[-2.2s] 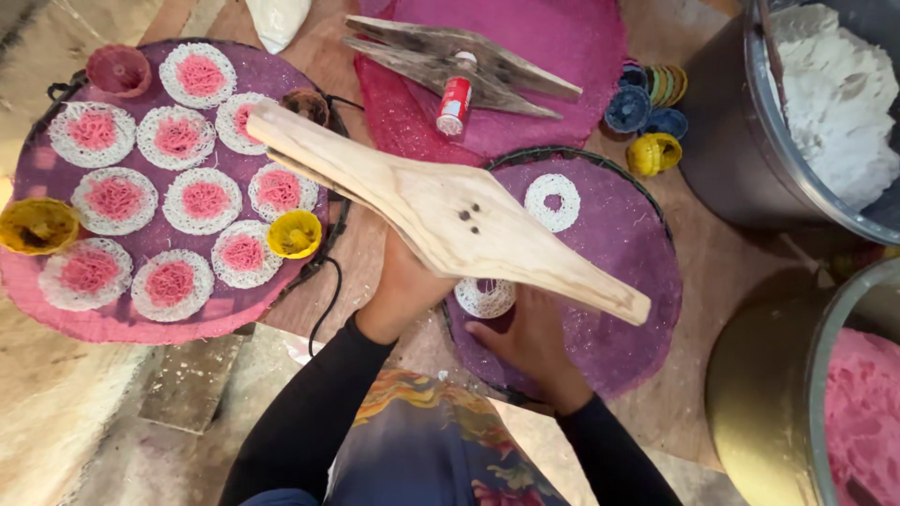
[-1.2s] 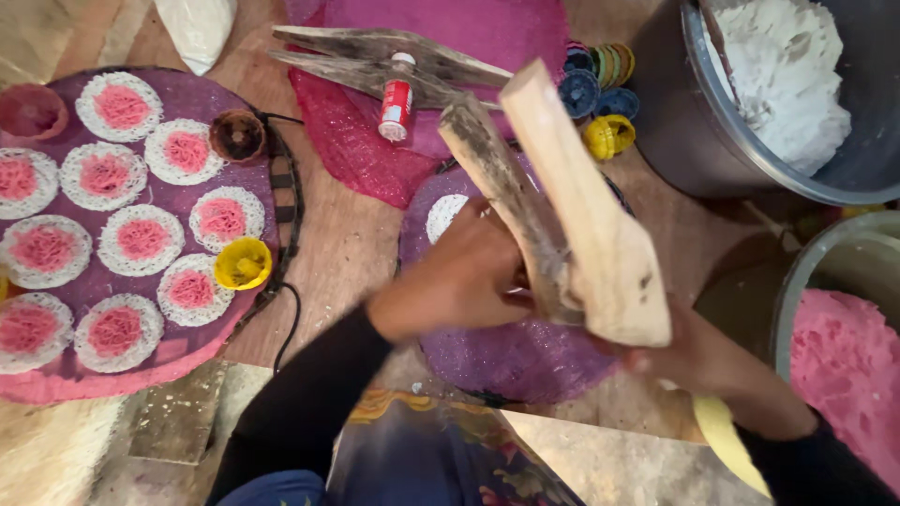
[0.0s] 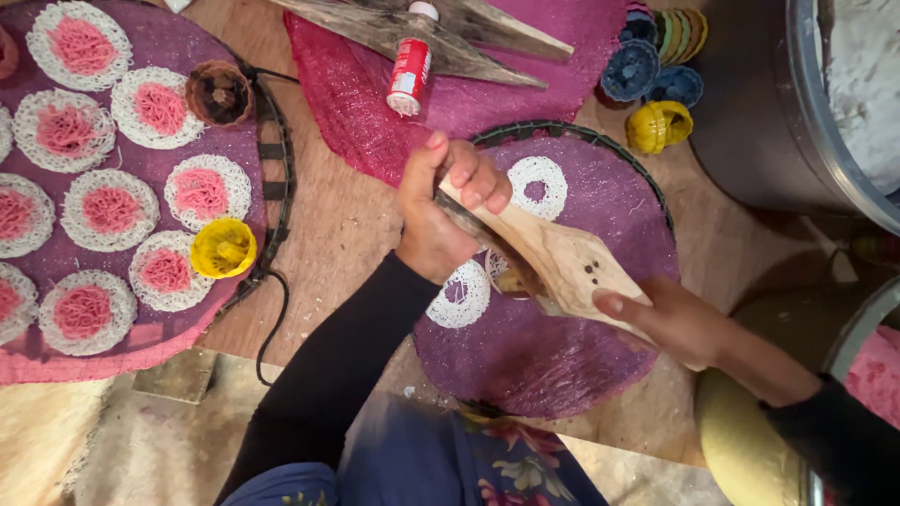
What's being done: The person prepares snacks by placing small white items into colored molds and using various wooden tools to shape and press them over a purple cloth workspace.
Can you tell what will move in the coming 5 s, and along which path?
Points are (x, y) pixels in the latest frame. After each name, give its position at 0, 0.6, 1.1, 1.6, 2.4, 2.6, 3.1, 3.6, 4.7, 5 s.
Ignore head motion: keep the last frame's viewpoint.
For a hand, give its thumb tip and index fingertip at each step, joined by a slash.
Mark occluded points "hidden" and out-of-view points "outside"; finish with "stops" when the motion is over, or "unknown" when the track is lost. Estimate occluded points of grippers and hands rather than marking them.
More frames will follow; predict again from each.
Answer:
wooden press plunger with pale handle: (577, 267) (569, 255) (588, 262) (605, 266) (581, 267) (496, 264) (395, 244) (384, 248) (392, 335) (386, 343)
wooden press base with brass barrel: (520, 267) (515, 257) (528, 256) (551, 245) (527, 260) (414, 276) (347, 285) (343, 292) (273, 303) (293, 330)
thin white ring mold: (512, 271) (512, 271) (512, 271) (512, 271) (521, 269) (524, 269) (531, 267) (529, 265) (483, 226) (483, 226)
left hand: (434, 136)/(448, 185) (429, 115)/(435, 171) (393, 106)/(490, 129) (533, 246)/(536, 251) (584, 305)/(598, 242) (524, 292)/(515, 233) (434, 282)/(397, 225) (428, 282)/(389, 229) (411, 351)/(402, 306) (399, 370)/(395, 328)
right hand: (601, 297)/(602, 311) (579, 289)/(613, 305) (599, 299)/(613, 321) (608, 310)/(602, 310) (607, 321)/(580, 315) (558, 300)/(562, 272) (536, 295)/(528, 272) (508, 308)/(568, 240) (672, 305)/(700, 290) (671, 275)/(670, 264)

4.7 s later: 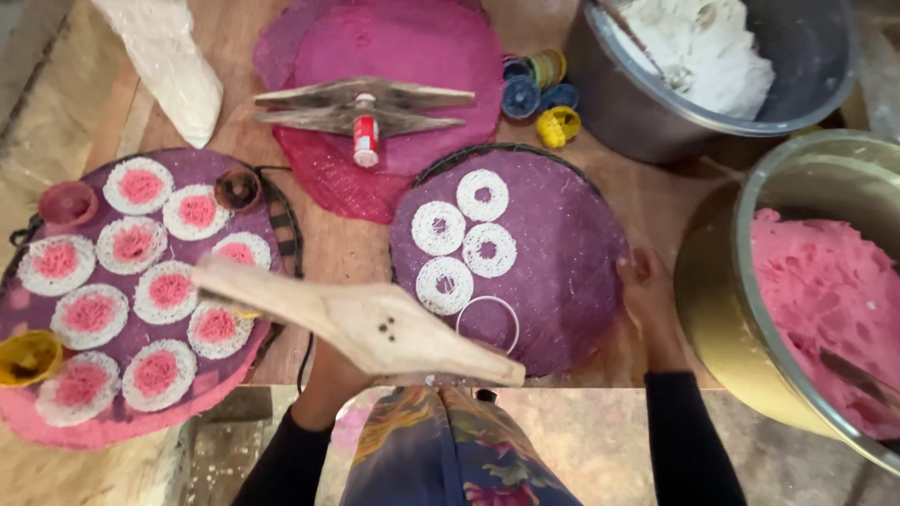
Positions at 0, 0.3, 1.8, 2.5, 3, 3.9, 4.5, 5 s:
wooden press plunger with pale handle: (382, 327) (380, 338) (652, 409) (638, 419) outside (425, 190) (448, 148) (369, 220)
wooden press base with brass barrel: (281, 318) (301, 340) (576, 341) (570, 315) (539, 378) (462, 307) (479, 257) (457, 293)
wood-handled spatula for white dough: (629, 32) (629, 32) (629, 32) (629, 32) (629, 32) outside outside outside
left hand: (402, 339)/(385, 301) (398, 359)/(385, 324) (653, 405)/(655, 385) (555, 371)/(560, 357) (523, 415)/(569, 372) (436, 279)/(416, 256) (462, 236)/(446, 199) (370, 296)/(362, 276)
right hand: (619, 257)/(638, 240) (609, 236)/(610, 232) (891, 395)/(857, 395) outside/(809, 481) outside outside/(612, 21) outside outside/(651, 2)

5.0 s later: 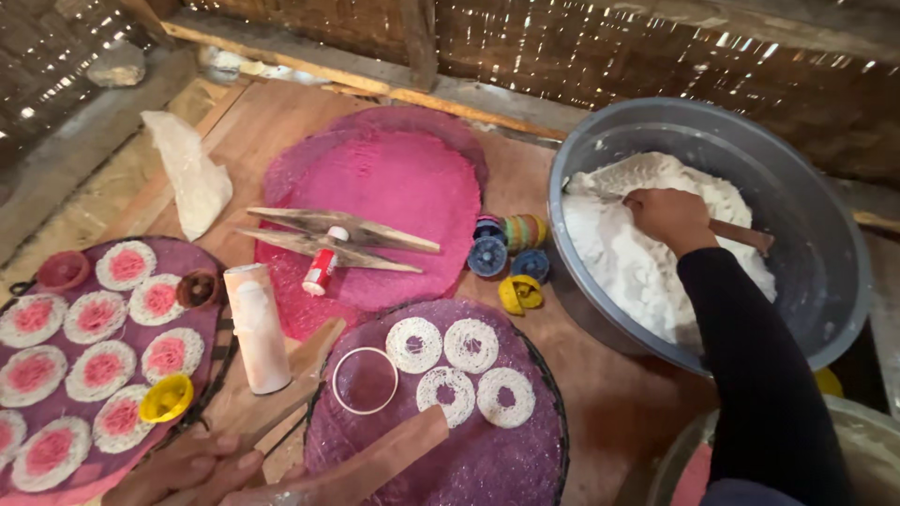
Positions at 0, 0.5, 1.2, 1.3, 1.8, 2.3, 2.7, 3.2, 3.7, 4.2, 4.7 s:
wooden press plunger with pale handle: (267, 387) (273, 371) (268, 341) (271, 331) (242, 301) (253, 301) (263, 323) (277, 346) outside outside outside
wooden press base with brass barrel: (330, 485) (295, 500) (339, 401) (343, 398) (314, 360) (323, 358) (340, 389) (157, 372) (216, 407) outside outside
wood-handled spatula for white dough: (689, 221) (698, 262) outside outside outside (424, 478) (434, 447) (616, 327) (571, 248) stops
left hand: (235, 471)/(229, 452) (258, 488)/(260, 422) (346, 404)/(335, 372) (352, 423)/(340, 391) (335, 337)/(292, 311) (333, 317)/(277, 314) (335, 356)/(280, 335) (313, 361)/(297, 316) (280, 415)/(285, 360) outside outside
right hand: (636, 205)/(630, 205) (626, 245)/(625, 242) (472, 495)/(474, 466) (429, 489)/(418, 447) outside (425, 498)/(433, 474) (415, 477)/(424, 453) (631, 337)/(616, 318) outside outside outside

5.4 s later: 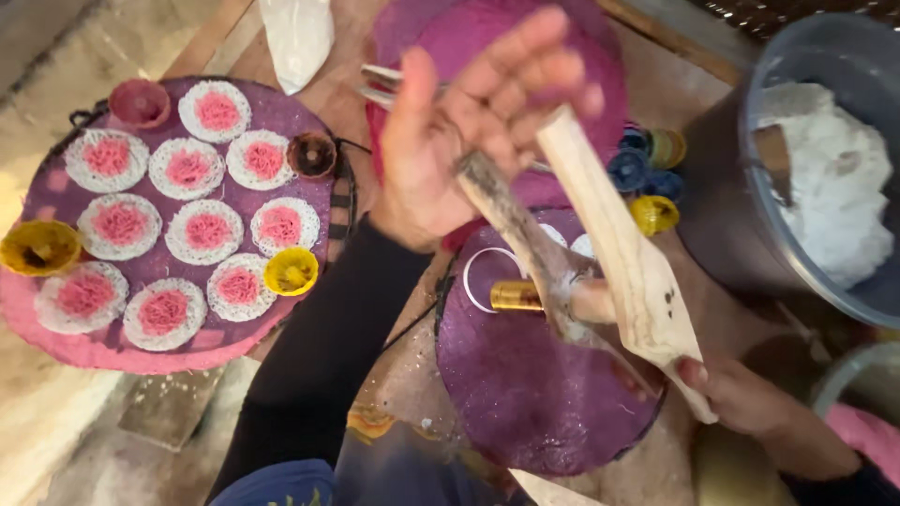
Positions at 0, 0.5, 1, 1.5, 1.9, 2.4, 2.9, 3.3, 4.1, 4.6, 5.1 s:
wooden press plunger with pale handle: (640, 288) (579, 268) (548, 254) (563, 261) (536, 247) (540, 263) (531, 242) (491, 245) (567, 315) (605, 358) (569, 348)
wooden press base with brass barrel: (562, 292) (520, 273) (491, 261) (515, 270) (484, 250) (490, 267) (468, 245) (433, 268) (500, 312) (553, 348) (519, 345)
thin white ring mold: (494, 280) (494, 280) (494, 280) (494, 280) (494, 280) (494, 280) (494, 280) (497, 297) (521, 350) stops
left hand: (422, 88)/(548, 49) (424, 137)/(466, 173) (397, 126)/(427, 169) (417, 149)/(443, 184) (391, 123)/(418, 167) (404, 145)/(434, 187) (531, 279)/(532, 221) (504, 289)/(493, 240) (549, 349)/(554, 288) (469, 189)/(546, 231) (460, 216)/(470, 263)
right hand: (694, 364)/(623, 364) (624, 303)/(586, 309) (584, 293)/(570, 302) (598, 297)/(608, 326) (562, 288)/(581, 297) (569, 301)/(597, 321) (618, 247)/(554, 285) (485, 323)/(485, 268) (695, 352)/(635, 313) (625, 404)/(610, 423) (587, 377)/(597, 408)

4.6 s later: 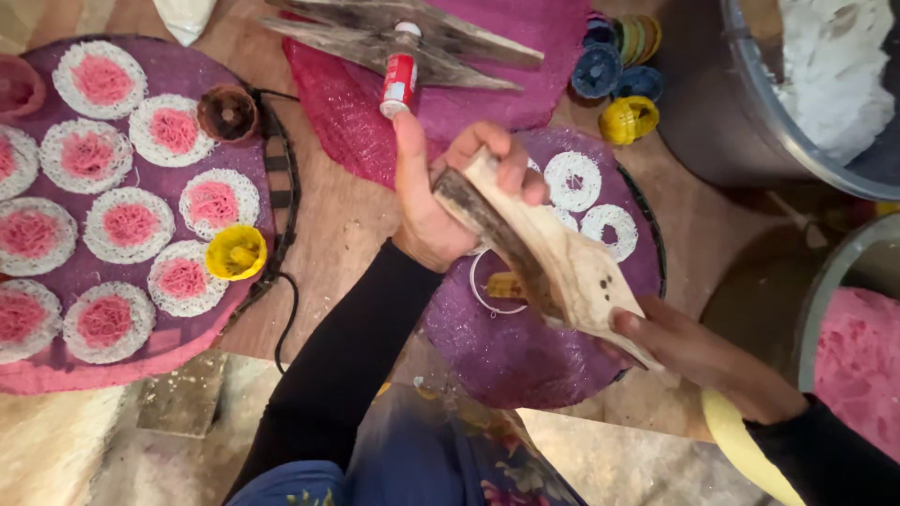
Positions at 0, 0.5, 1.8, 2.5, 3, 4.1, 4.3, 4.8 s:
wooden press plunger with pale handle: (588, 278) (550, 273) (584, 259) (616, 250) (549, 273) (882, 308) (671, 199) (525, 159)
wooden press base with brass barrel: (532, 278) (498, 279) (527, 250) (557, 224) (423, 200) (526, 382) (542, 401) (514, 386)
wood-handled spatula for white dough: (761, 31) (761, 31) (761, 31) (761, 31) (761, 31) (761, 31) (761, 31) (744, 16)
left hand: (393, 117)/(492, 151) (400, 152)/(424, 203) (471, 152)/(519, 160) (501, 267)/(510, 255) (559, 296)/(575, 242) (526, 426)/(571, 318) (603, 368)/(594, 269) (498, 325)/(487, 274)
right hand: (618, 317)/(607, 335) (576, 296)/(593, 323) (599, 285)/(601, 295) (632, 289)/(622, 290) (672, 300)/(749, 236) outside (858, 148)/(842, 146) outside/(732, 38)

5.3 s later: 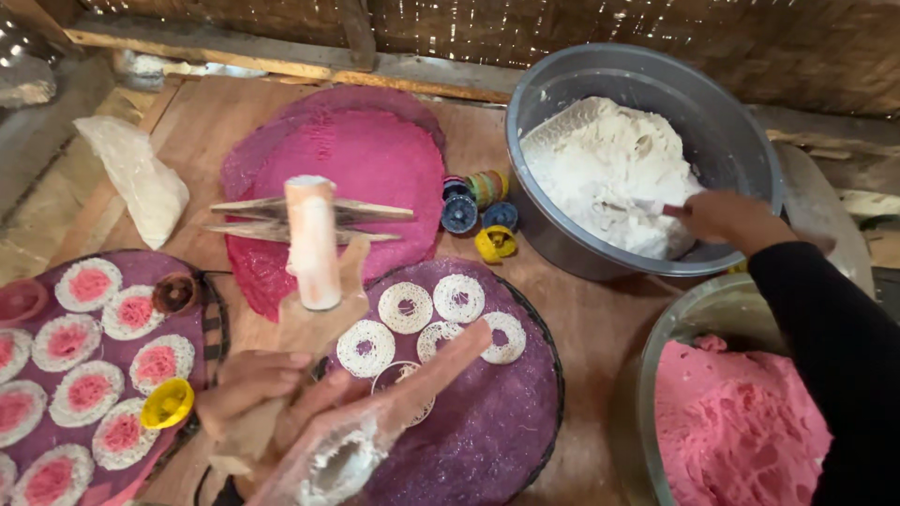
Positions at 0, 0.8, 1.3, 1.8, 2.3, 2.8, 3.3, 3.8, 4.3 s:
wooden press plunger with pale handle: (318, 302) (247, 297) (253, 304) (239, 315) (272, 268) (258, 263) (370, 418) (540, 428) outside
wooden press base with brass barrel: (337, 457) (332, 361) (323, 373) (317, 401) (332, 329) (317, 320) (129, 387) (285, 375) (359, 482)
wood-handled spatula for white dough: (689, 214) (488, 331) (395, 464) outside outside (388, 467) (585, 295) stops
left hand: (362, 391)/(324, 375) (337, 355)/(320, 325) (331, 352)/(329, 325) (340, 389)/(328, 361) (359, 331)/(335, 288) (314, 297)/(276, 283) (213, 358)/(212, 310) (335, 399)/(329, 358) outside/(367, 486)
right hand: (680, 222)/(688, 224) (495, 354)/(471, 318) (436, 485)/(421, 436) outside/(430, 459) (472, 501)/(469, 477) (435, 455)/(439, 428) (455, 340)/(477, 305) (558, 445)/(507, 384) outside/(476, 441)

